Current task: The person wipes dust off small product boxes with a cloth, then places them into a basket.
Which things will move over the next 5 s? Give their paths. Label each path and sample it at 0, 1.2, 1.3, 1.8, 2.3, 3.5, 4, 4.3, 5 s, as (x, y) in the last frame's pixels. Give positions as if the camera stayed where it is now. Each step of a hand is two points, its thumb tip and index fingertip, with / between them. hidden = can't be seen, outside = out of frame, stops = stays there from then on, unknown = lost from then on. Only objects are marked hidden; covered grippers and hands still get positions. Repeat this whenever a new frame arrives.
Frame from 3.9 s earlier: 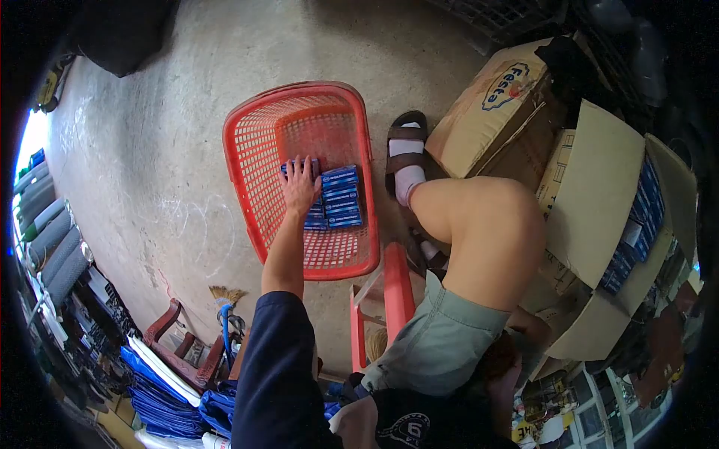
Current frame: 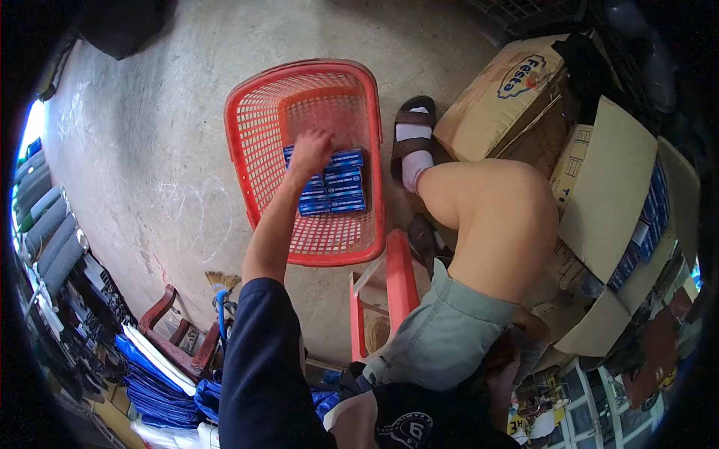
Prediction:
red-orange cloth: hidden (499, 350) (498, 349) (502, 334) (521, 341) (534, 352) outside outside outside
small blue and white product box: hidden hidden hidden hidden hidden (626, 379) outside outside outside
left hand: (333, 148)/(335, 138) (361, 170)/(356, 149) (362, 163)/(357, 144) (345, 204)/(344, 197) (302, 236)/(312, 225) (627, 397)/(642, 361) outside/(555, 438) outside/(560, 445) outside/(576, 448)

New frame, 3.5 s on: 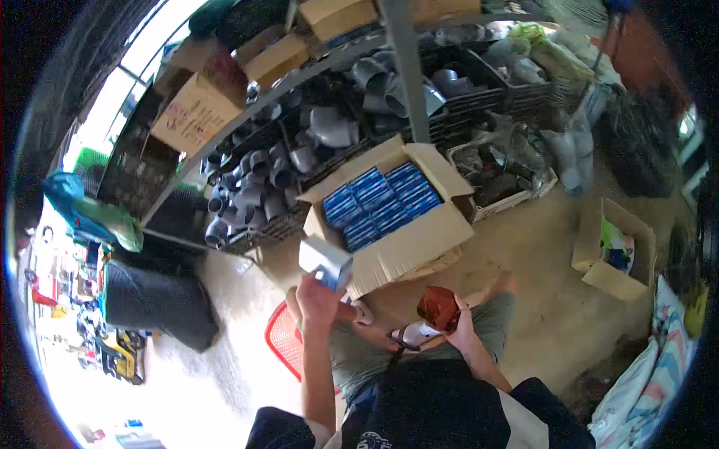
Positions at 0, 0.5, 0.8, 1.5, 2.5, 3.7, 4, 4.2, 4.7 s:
red-orange cloth: (438, 309) (330, 332) (343, 338) (387, 336) (345, 323) (366, 337) (369, 337) (381, 347) (357, 335)
small blue and white product box: (326, 263) (329, 344) (330, 337) (345, 328) (329, 333) (324, 323) (325, 323) (339, 334) (334, 326)
left hand: (313, 267)/(321, 252) (323, 335)/(327, 317) (320, 322)/(321, 315) (333, 320)/(325, 304) (309, 332)/(317, 304) (313, 314)/(318, 306) (300, 316)/(304, 297) (302, 313)/(315, 291) (318, 323)/(329, 299)
right hand: (455, 297)/(438, 295) (335, 352)/(322, 318) (339, 359)/(330, 324) (378, 332)/(367, 317) (339, 325)/(329, 296) (359, 347)/(359, 309) (361, 337)/(356, 306) (368, 335)/(360, 316) (344, 332)/(338, 293)

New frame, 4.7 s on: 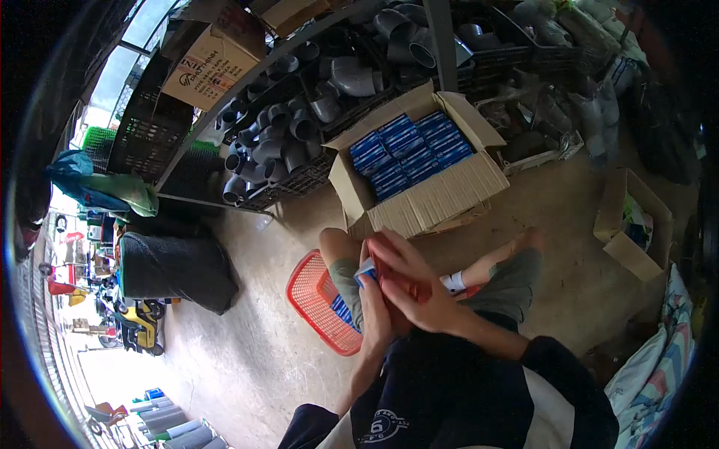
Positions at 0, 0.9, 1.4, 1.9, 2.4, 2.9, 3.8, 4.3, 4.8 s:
red-orange cloth: (400, 285) (415, 296) (412, 287) (414, 285) (425, 279) (407, 293) (460, 289) stops
small blue and white product box: (371, 276) (373, 290) (376, 290) (368, 276) (383, 265) (387, 287) (329, 297) (351, 287) (350, 288)
left hand: (356, 272)/(364, 247) (335, 277)/(370, 248) (339, 283)/(370, 258) (390, 283)/(331, 265) (404, 275)/(338, 234) (401, 303)/(391, 263) (332, 297)/(326, 295) (357, 286)/(351, 280) (354, 282)/(352, 278)
right hand: (385, 282)/(379, 238) (401, 291)/(398, 256) (401, 286)/(404, 253) (411, 274)/(395, 263) (425, 295)/(419, 248) (398, 291)/(395, 259) (461, 269)/(462, 274) (451, 269)/(455, 276) (457, 273)/(457, 279)

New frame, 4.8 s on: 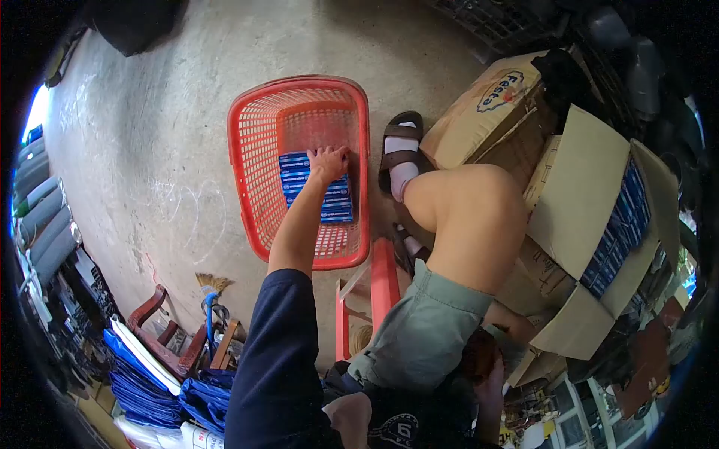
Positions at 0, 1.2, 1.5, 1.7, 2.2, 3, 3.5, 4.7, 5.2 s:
red-orange cloth: (479, 355) (492, 318) (492, 315) (494, 319) (523, 404) outside outside outside outside
small blue and white product box: hidden (620, 274) (619, 218) (625, 254) (479, 421) outside outside outside outside
left hand: (346, 161)/(345, 149) (619, 276)/(644, 256) (604, 226)/(633, 210) (612, 259)/(637, 246) (485, 436)/(502, 411) outside outside outside outside/(568, 437)
right hand: (496, 346)/(483, 338) (511, 317)/(502, 304) (509, 312)/(503, 302) (511, 315)/(504, 304) (532, 406)/(532, 388) outside outside/(545, 448) outside/(548, 443) outside/(538, 437)

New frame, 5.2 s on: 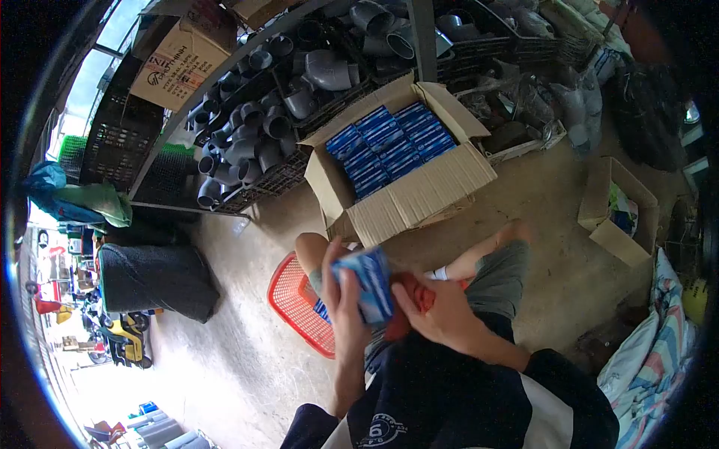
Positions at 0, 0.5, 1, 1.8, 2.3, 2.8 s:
red-orange cloth: (409, 301) (403, 269) (380, 284) (416, 287) (407, 269) (389, 289)
small blue and white product box: (365, 285) (382, 299) (354, 275) (348, 279) (380, 288) (352, 281)
left hand: (352, 271)/(350, 248) (357, 280)/(357, 261) (333, 270)/(339, 257) (325, 278)/(342, 259) (387, 297)/(362, 264) (353, 290)/(361, 262)
right hand: (397, 287)/(406, 273) (388, 268)/(401, 246) (365, 316)/(367, 267) (416, 275)/(392, 266) (391, 270)/(383, 234) (384, 295)/(374, 249)

